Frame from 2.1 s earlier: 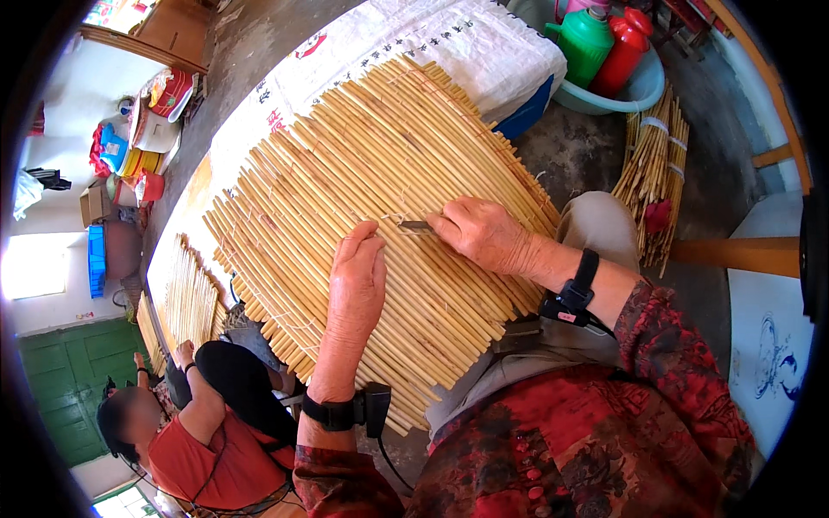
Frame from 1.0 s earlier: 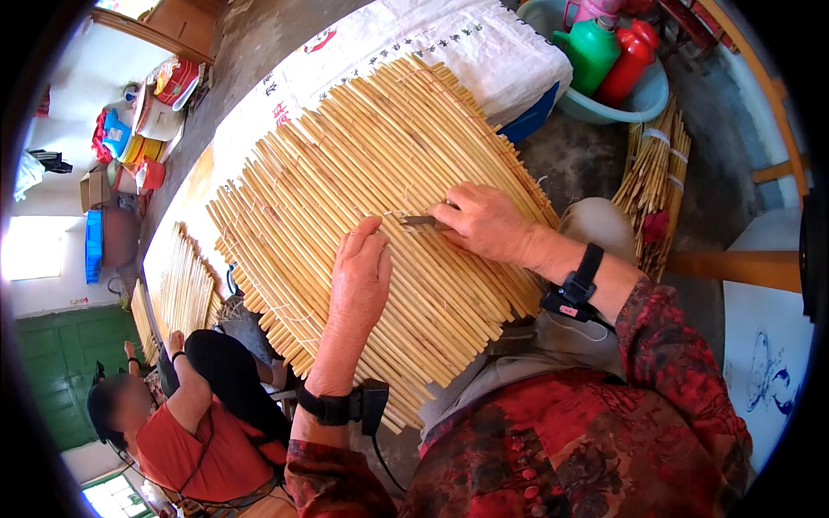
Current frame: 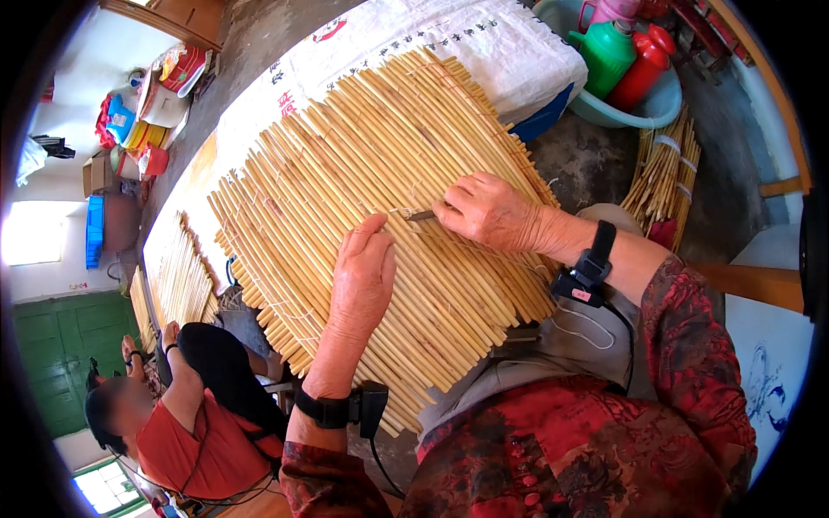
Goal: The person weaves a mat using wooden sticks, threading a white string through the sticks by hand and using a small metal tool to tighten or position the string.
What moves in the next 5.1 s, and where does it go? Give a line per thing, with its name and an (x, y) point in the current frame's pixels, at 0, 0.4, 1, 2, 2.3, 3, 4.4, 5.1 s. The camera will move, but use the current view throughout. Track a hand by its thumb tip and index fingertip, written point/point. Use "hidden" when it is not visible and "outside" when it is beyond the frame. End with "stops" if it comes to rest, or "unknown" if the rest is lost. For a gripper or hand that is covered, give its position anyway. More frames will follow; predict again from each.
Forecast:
small metal scissors: (434, 214) (434, 217) (451, 223) (435, 211) (437, 209) (435, 212) (446, 204) (438, 207)
right hand: (457, 220)/(448, 208) (458, 223)/(445, 207) (443, 232)/(440, 224) (456, 211)/(436, 195) (458, 208)/(441, 195) (459, 211)/(442, 198) (460, 218)/(451, 196) (459, 216)/(440, 197)

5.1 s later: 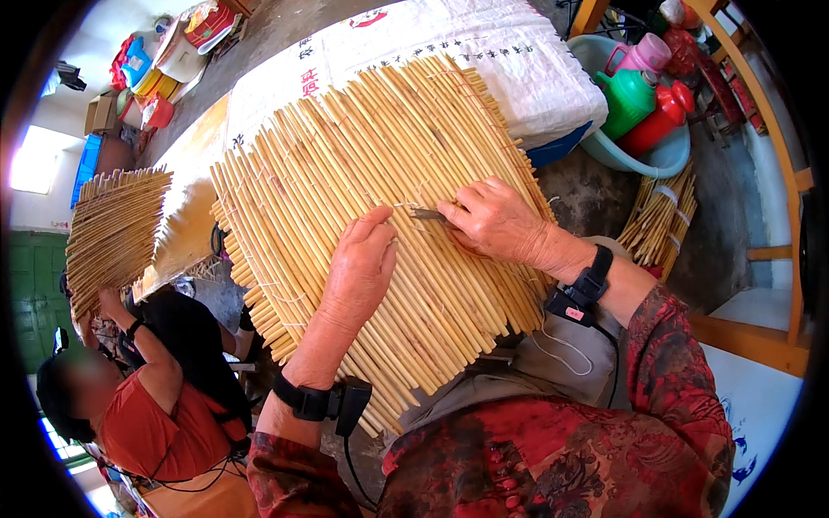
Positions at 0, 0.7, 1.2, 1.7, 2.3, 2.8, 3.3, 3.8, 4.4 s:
white string: (403, 206) (409, 216) (406, 215) (414, 219) (409, 213) (410, 216) (403, 207) (412, 227) (402, 206)
left hand: (393, 245)/(392, 232) (401, 217)/(396, 212) (396, 220)/(393, 212) (399, 217)/(398, 217) (397, 220)/(395, 212) (392, 215)/(393, 211) (385, 214)/(383, 211) (399, 217)/(397, 216) (377, 212)/(382, 205)
right hand: (459, 227)/(445, 205) (462, 229)/(461, 217) (461, 227)/(462, 218) (460, 228)/(461, 222) (458, 231)/(454, 211) stops

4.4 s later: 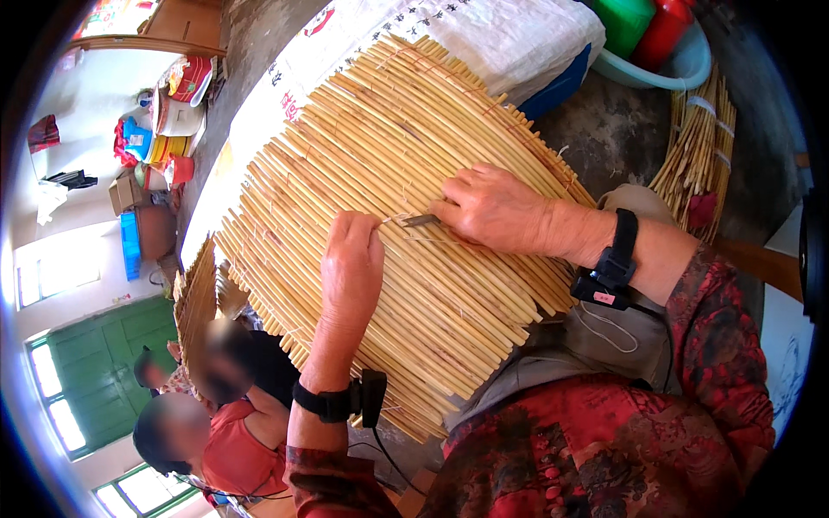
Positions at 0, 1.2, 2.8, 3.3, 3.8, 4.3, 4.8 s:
woven stick mat: (398, 228) (398, 228) (401, 215) (393, 220) (386, 224) (380, 233) (378, 235)
small metal scissors: (433, 219) (438, 189) hidden hidden hidden hidden hidden
white string: (392, 219) (440, 238) (440, 238) (440, 238) (440, 238) (445, 226) (431, 256)
left hand: (372, 231)/(373, 223) (377, 262)/(378, 251) (325, 331)/(324, 308) (329, 339)/(327, 321) (337, 353)/(332, 335) (337, 357)/(335, 340) (340, 360)/(338, 342)
right hand: (457, 219)/(452, 209) (448, 192)/(438, 172) unknown

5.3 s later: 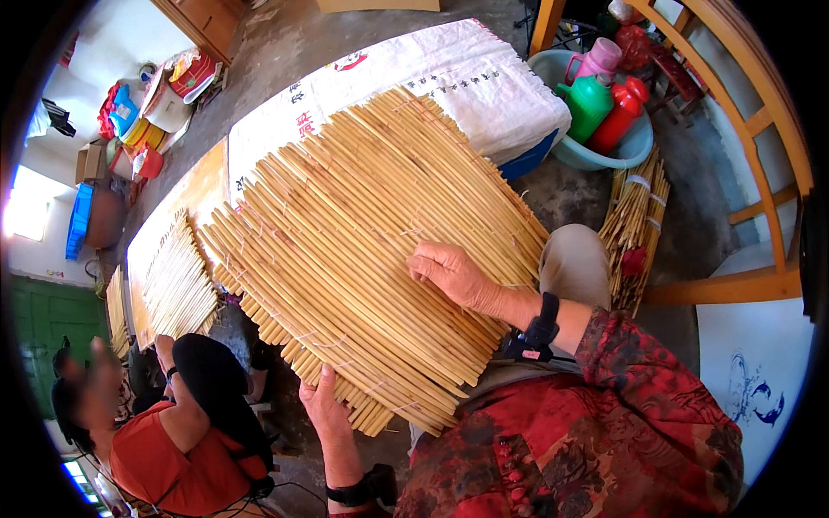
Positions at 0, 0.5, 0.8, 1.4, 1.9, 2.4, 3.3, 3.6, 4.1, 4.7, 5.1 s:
woven stick mat: (374, 243) (376, 243) (380, 247) (406, 256) (401, 254) (396, 250) (405, 247) stops
white string: (413, 269) (436, 350) (591, 315) (526, 305) (512, 317) (518, 320) (501, 334) (488, 335) (492, 332) (528, 326) (523, 334)
left hand: (325, 365)/(318, 352) (328, 362)/(323, 349) (314, 359)/(310, 343) (308, 368)/(316, 361) (317, 374)/(318, 365) (325, 374)/(327, 373) (488, 345)/(491, 328) (443, 344)/(469, 353) (485, 355)/(505, 332) (495, 347)/(512, 333) (505, 345)/(507, 331)
right hand: (410, 262)/(416, 278) (450, 370)/(455, 358) (616, 319)/(611, 332) (536, 317)/(537, 313) (523, 325)/(525, 322) (526, 315)/(526, 309) (526, 339)/(523, 332) (529, 321)/(526, 331) (548, 315)/(531, 286) (540, 324)/(527, 314) (548, 332)/(537, 327)

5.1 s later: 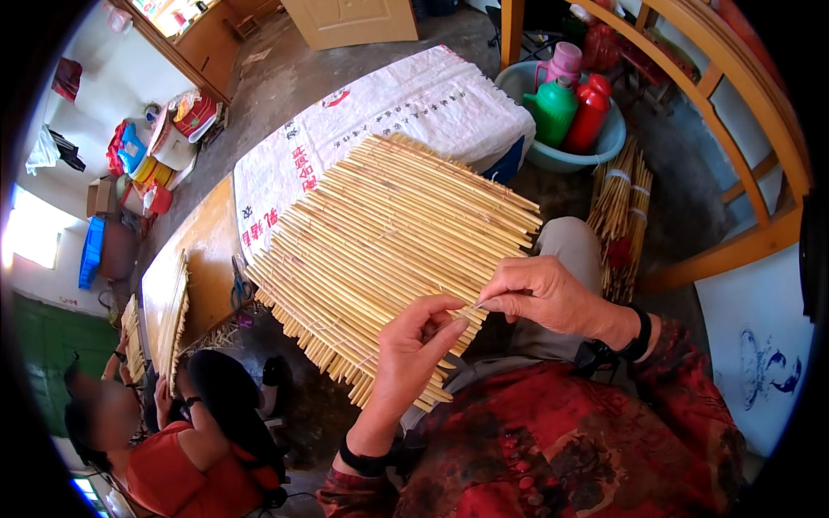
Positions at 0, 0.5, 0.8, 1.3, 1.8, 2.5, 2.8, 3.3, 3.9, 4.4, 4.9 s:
white string: (470, 310) (462, 281) (466, 282) (468, 285) (459, 280) (456, 280) (455, 278) (456, 278) (459, 277) (466, 293) (476, 290)
left hand: (458, 322)/(459, 310) (446, 296)/(446, 291) (450, 297)/(450, 292) (451, 297)/(451, 292) (444, 291)/(444, 286) (438, 287)/(440, 280) (436, 283)/(438, 279) (439, 282)/(442, 280) (444, 285)/(453, 285) (453, 286)/(470, 278) (466, 299)/(467, 298)
right hand: (490, 305)/(483, 303) (498, 265)/(483, 254) (489, 285)/(471, 260) (486, 280)/(481, 277) (481, 278)/(478, 269) (469, 276)/(467, 272) (468, 277)/(466, 270) (468, 281)/(462, 269) (471, 268)/(468, 266) (478, 292)/(473, 284) (478, 278)/(472, 267)

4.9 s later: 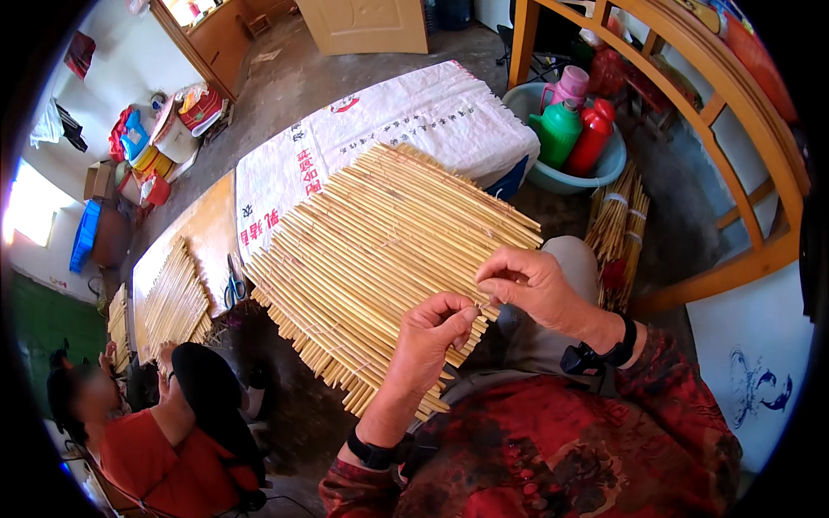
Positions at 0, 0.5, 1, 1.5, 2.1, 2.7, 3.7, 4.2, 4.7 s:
left hand: (471, 310)/(472, 309) (477, 314)/(479, 314) (470, 302)/(475, 302) (476, 306)/(479, 308) (446, 289)/(474, 298) (467, 299)/(481, 299) stops
right hand: (484, 290)/(478, 279) (486, 307)/(485, 299) (498, 297)/(487, 274) (498, 303)/(489, 288) (485, 297)/(479, 291) (485, 288)/(482, 286) (486, 289)/(480, 285) (490, 289)/(474, 281) (492, 307)/(477, 290)

